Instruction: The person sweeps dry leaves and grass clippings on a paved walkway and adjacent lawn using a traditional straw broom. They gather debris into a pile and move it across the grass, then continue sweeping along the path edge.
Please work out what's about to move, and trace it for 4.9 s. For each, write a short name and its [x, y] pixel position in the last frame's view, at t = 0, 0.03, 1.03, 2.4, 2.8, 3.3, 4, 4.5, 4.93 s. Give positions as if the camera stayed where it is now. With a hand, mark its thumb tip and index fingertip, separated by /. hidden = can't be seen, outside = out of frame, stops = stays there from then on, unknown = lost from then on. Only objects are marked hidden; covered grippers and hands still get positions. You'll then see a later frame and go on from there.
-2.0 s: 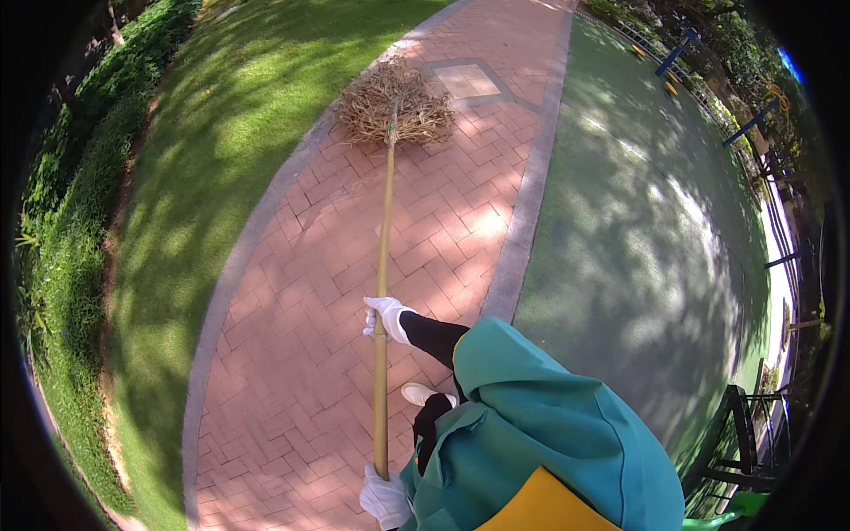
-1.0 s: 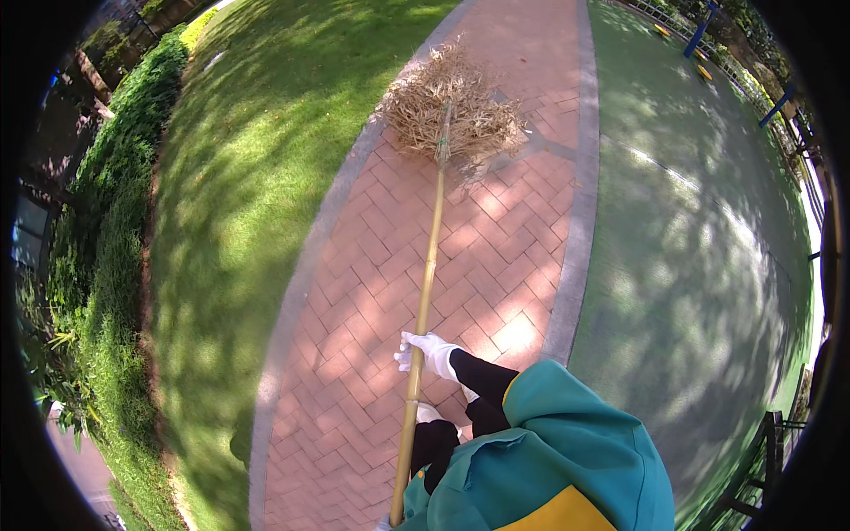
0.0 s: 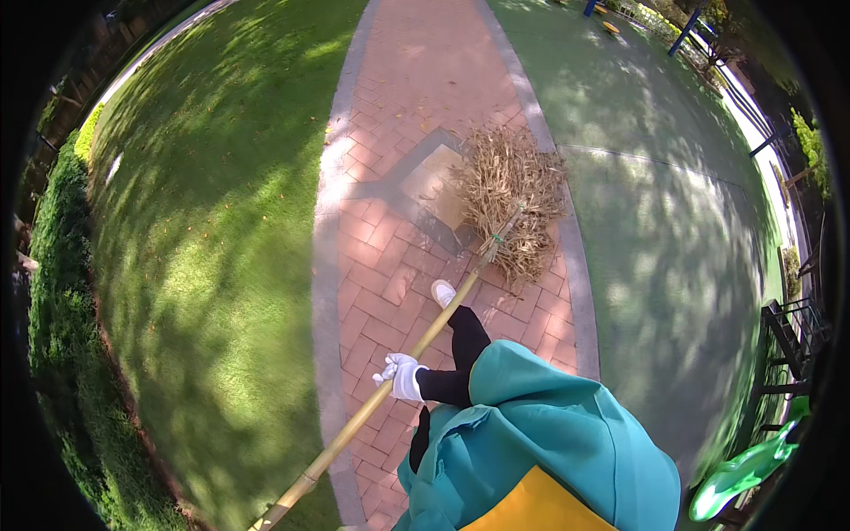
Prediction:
straw broom with bamboo handle: [494, 243] [499, 247] [410, 66] [378, 33] [381, 9] [422, 10] outside outside outside
left hand: outside outside [156, 349]/[153, 357] [225, 109]/[222, 114] [246, 88]/[245, 89] [265, 27]/[263, 26] [311, 20]/[307, 18] outside outside
right hand: [391, 352]/[391, 356] [392, 352]/[393, 355] [339, 130]/[337, 135] [328, 76]/[329, 78] [329, 54]/[330, 57] [369, 53]/[371, 54] [358, 13]/[362, 13] [424, 9]/[424, 7] [363, 14]/[366, 10]

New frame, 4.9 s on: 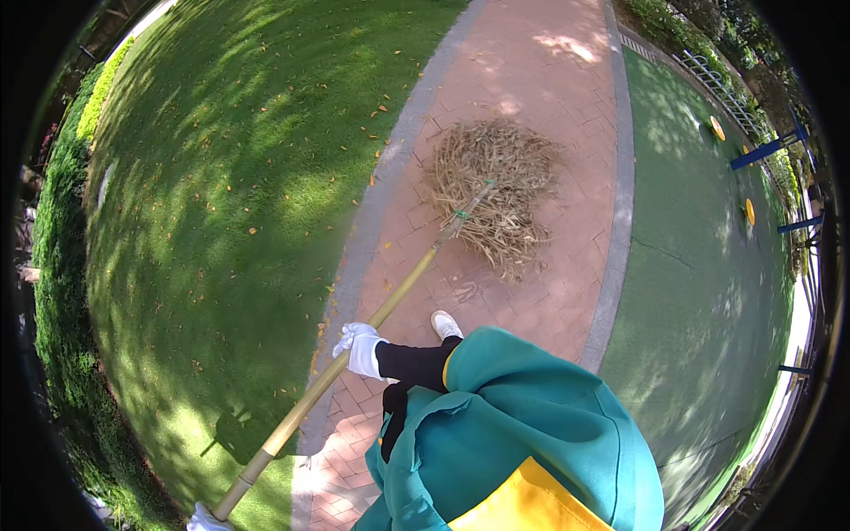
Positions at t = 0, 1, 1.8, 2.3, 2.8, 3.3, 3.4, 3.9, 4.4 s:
straw broom with bamboo handle: [458, 219] [554, 118] [453, 62] [370, 3] outside outside outside outside outside
left hand: [212, 504]/[208, 510] [251, 303]/[249, 288] [256, 311]/[246, 312] [292, 240]/[282, 237] [251, 92]/[246, 79] [324, 58]/[317, 57] [293, 67]/[286, 65] outside [415, 1]/[402, 0]
right hand: [346, 320]/[351, 325] [442, 173]/[442, 183] [375, 153]/[379, 155] [324, 88]/[330, 93] [374, 60]/[383, 60] [339, 15]/[347, 16] [340, 12]/[348, 13] [391, 4]/[401, 4] outside

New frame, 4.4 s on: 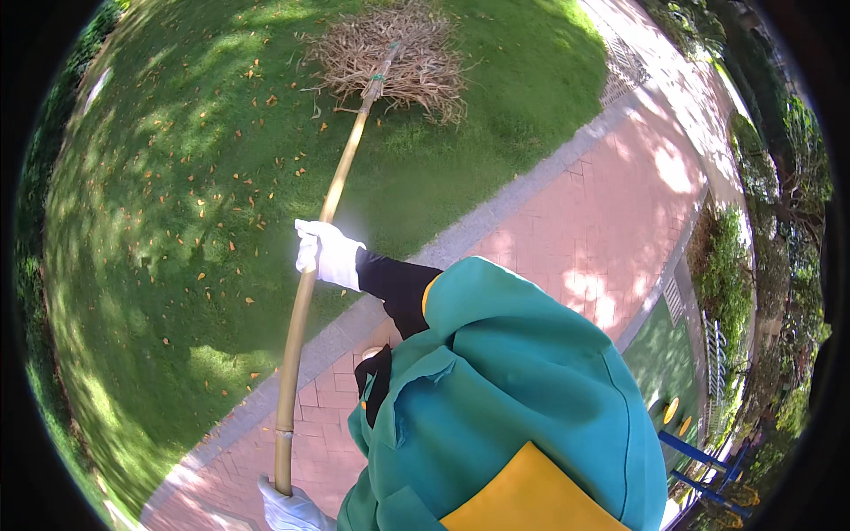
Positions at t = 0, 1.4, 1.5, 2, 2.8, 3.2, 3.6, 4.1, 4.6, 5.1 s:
straw broom with bamboo handle: [376, 82] [328, 244] [333, 182] [416, 130] [475, 229] [474, 25] [429, 102] [356, 396] [318, 461] [173, 262]
left hand: [286, 491]/[271, 483] outside [467, 495]/[474, 498] [552, 460]/[540, 468] [684, 448]/[686, 450] [534, 269]/[530, 264] [574, 414]/[576, 414] [679, 393]/[679, 395] [629, 493]/[627, 497] [306, 471]/[302, 468]
right hand: [303, 221]/[315, 233] [365, 321]/[375, 324] [355, 237]/[365, 243] [404, 164]/[415, 171] [510, 282]/[518, 282] [459, 76]/[468, 81] [422, 150]/[435, 150] [428, 400]/[435, 394] [392, 472]/[401, 468] [229, 267]/[238, 267]

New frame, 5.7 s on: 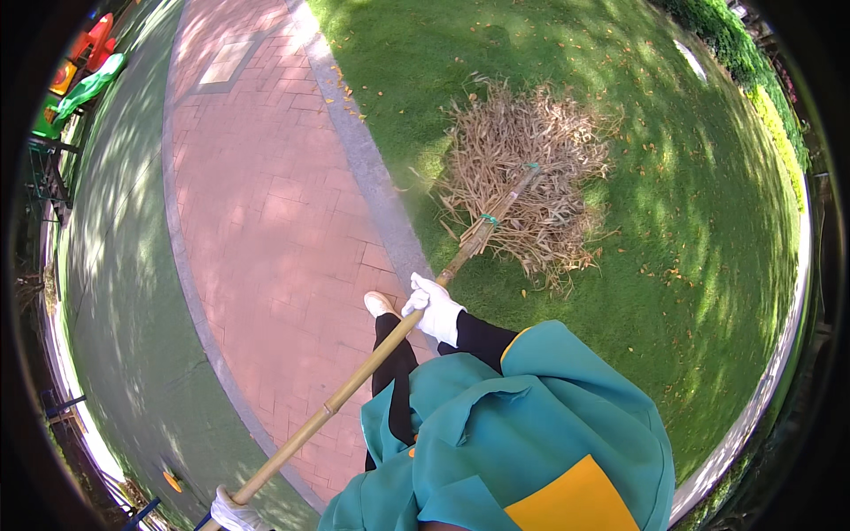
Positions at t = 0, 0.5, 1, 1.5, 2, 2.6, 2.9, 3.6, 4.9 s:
straw broom with bamboo handle: [487, 222] [267, 185] [450, 99] [374, 110] [328, 87] [554, 47] [492, 32] [284, 36] outside
left hand: [234, 493]/[226, 490] [191, 517]/[185, 516] [185, 232]/[190, 212] [160, 417]/[151, 412] [123, 387]/[116, 381] [287, 82]/[294, 74] [185, 178]/[184, 169] [80, 213]/[78, 214] [159, 6]/[158, 7]
right hand: [419, 276]/[421, 286] [234, 257]/[237, 266] [433, 152]/[430, 162] [312, 169]/[309, 178] [279, 135]/[280, 143] [541, 104]/[540, 109] [458, 83]/[455, 85] [244, 79]/[243, 84] outside

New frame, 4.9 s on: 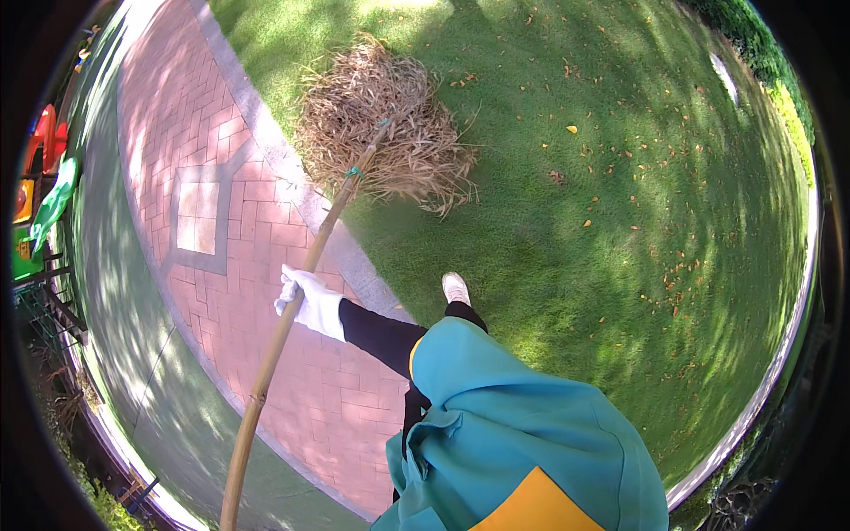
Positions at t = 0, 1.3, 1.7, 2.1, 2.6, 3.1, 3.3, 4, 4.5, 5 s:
straw broom with bamboo handle: [352, 177] [478, 363] [651, 372] [711, 422] [575, 439] [611, 446] [675, 448] [657, 451] [486, 459] [525, 395]
left hand: outside outside outside [573, 458]/[588, 453] outside outside [557, 509]/[556, 512] outside outside outside
right hand: [290, 265]/[294, 280] [414, 432]/[417, 440] [600, 371]/[594, 378] [680, 393]/[676, 398] [537, 474]/[536, 480] [582, 456]/[578, 461] [640, 438]/[635, 444] [617, 441]/[615, 449] [486, 516]/[491, 517] [504, 448]/[510, 452]

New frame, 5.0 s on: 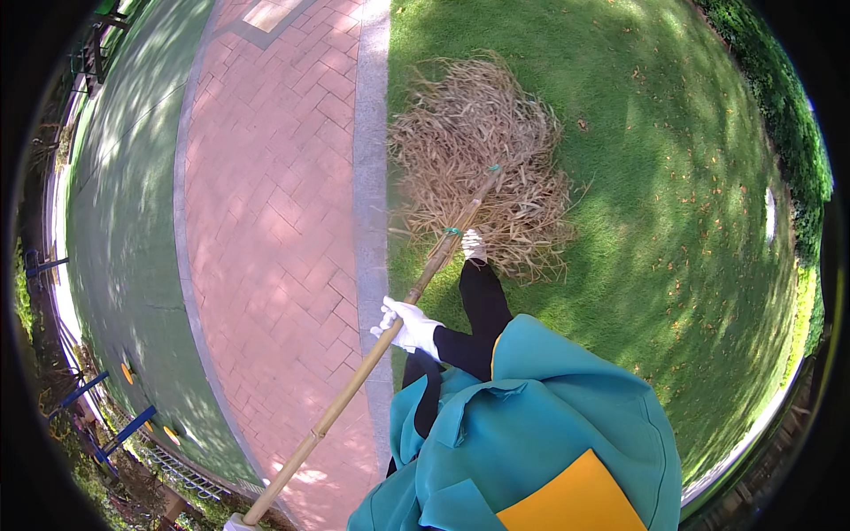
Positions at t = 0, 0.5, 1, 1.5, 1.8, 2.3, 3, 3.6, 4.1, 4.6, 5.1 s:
straw broom with bamboo handle: [453, 234] [695, 209] [490, 79] outside outside outside outside [646, 33] outside [631, 12] [708, 34]
left hand: [247, 519]/[242, 520] [371, 205]/[379, 209] [231, 429]/[224, 424] [131, 242]/[125, 237] [243, 55]/[241, 48] [236, 82]/[228, 81] outside outside [108, 320]/[102, 323] outside outside
right hand: [390, 297]/[393, 308] [629, 212]/[629, 222] [419, 131]/[421, 141] [364, 39]/[362, 49] [514, 21]/[509, 25] outside [601, 1]/[600, 2] [591, 46]/[591, 50] [364, 15]/[367, 21] [573, 14]/[570, 17] [662, 41]/[661, 40]

